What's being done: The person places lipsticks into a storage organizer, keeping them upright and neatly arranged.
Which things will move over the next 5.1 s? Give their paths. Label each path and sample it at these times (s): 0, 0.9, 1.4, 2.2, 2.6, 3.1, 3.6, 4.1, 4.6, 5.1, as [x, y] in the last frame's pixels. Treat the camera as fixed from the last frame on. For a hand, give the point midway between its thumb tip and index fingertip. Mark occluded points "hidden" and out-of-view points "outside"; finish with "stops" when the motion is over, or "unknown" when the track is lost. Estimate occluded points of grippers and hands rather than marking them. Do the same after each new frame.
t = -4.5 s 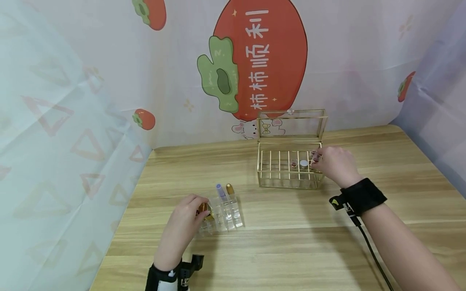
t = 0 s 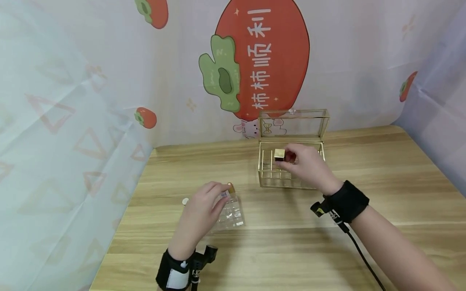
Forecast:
black and gold square lipstick: [280, 157] [288, 160] [286, 164] [285, 165] hidden hidden hidden [285, 165] stops
gold square lipstick: hidden [188, 213] [188, 213] [185, 212] [183, 207] [190, 199] [221, 191] [249, 195] [257, 193] [258, 182]
left hand: [226, 196] [189, 206] [187, 206] [182, 206] [178, 200] [181, 189] [217, 183] [245, 191] [250, 190] [243, 187]
right hand: [278, 164] [287, 164] [282, 161] [282, 163] [279, 164] [271, 168] [259, 180] [246, 196] [248, 198] [254, 186]

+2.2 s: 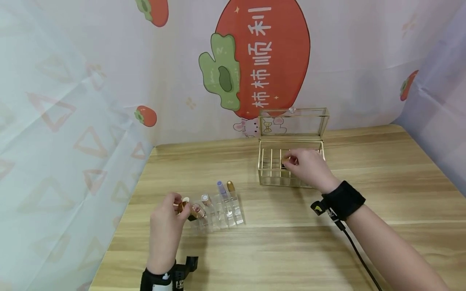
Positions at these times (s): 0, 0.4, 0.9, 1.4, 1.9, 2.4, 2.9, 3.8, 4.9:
gold square lipstick: [185, 210] [183, 206] [190, 197] [220, 189] [249, 194] [256, 191] [257, 181] [290, 148] [298, 150]
left hand: [182, 204] [178, 199] [180, 187] [217, 182] [244, 189] [250, 189] [242, 185] [212, 193] [191, 197]
right hand: [282, 162] [279, 163] [271, 166] [259, 179] [246, 195] [248, 197] [253, 185] [286, 155] [297, 156]

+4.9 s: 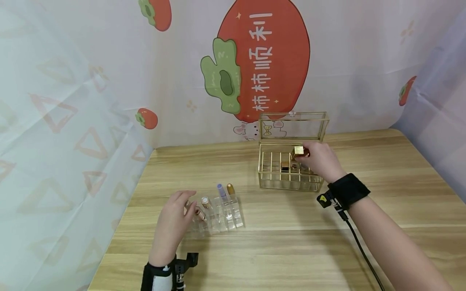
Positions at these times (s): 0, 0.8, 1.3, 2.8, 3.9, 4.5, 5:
slim cream lipstick tube: [188, 206] [188, 206] [186, 203] [186, 203] [194, 193] [216, 188] [236, 190]
left hand: [191, 199] [187, 201] [187, 201] [187, 201] [180, 186] [197, 184] [217, 185]
right hand: [296, 159] [296, 159] [293, 155] [296, 156] [271, 170] [261, 180] [247, 189]

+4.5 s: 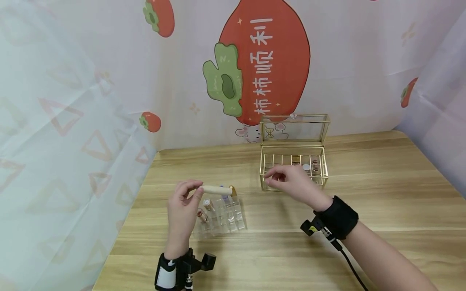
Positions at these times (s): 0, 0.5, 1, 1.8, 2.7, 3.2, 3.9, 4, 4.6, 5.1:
slim cream lipstick tube: [216, 190] [237, 192] [246, 190] [252, 184] [301, 154] [309, 152] [308, 155] [308, 155] [305, 158] [305, 158]
left hand: [199, 186] [218, 187] [228, 189] [234, 196] [198, 204] [199, 210] [197, 211] [197, 211] [196, 208] [193, 204]
right hand: [262, 182] [248, 191] [252, 190] [258, 177] [298, 147] [305, 150] [303, 154] [303, 155] [300, 157] [302, 161]

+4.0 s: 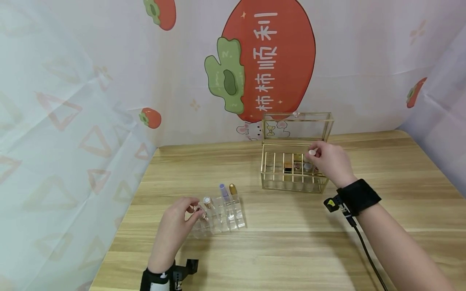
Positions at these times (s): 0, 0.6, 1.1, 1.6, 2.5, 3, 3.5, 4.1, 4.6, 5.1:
rose-gold lipstick with pink end: [200, 212] [200, 211] [200, 208] [205, 203] [241, 197] [251, 198] [257, 183] [283, 157] [290, 155] [284, 161]
left hand: [198, 209] [197, 206] [193, 202] [191, 197] [227, 199] [240, 201] [231, 190] [212, 193] [209, 199] [209, 201]
right hand: [305, 154] [302, 156] [305, 160] [299, 152] [245, 195] [245, 203] [252, 189] [278, 159] [285, 159] [279, 164]

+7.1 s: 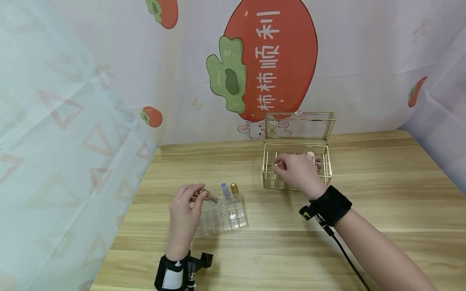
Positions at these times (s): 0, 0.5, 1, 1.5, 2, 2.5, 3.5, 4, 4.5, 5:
slim silver lipstick: [208, 196] [225, 193] [239, 190] [242, 192] [248, 187] [263, 170] [290, 151] stops
left hand: [202, 191] [214, 192] [227, 196] [232, 195] [234, 195] [227, 196] [224, 191] stops
right hand: [271, 167] [249, 190] [246, 190] [250, 192] [255, 182] [270, 164] [294, 146] [293, 149] [290, 148] [287, 151]

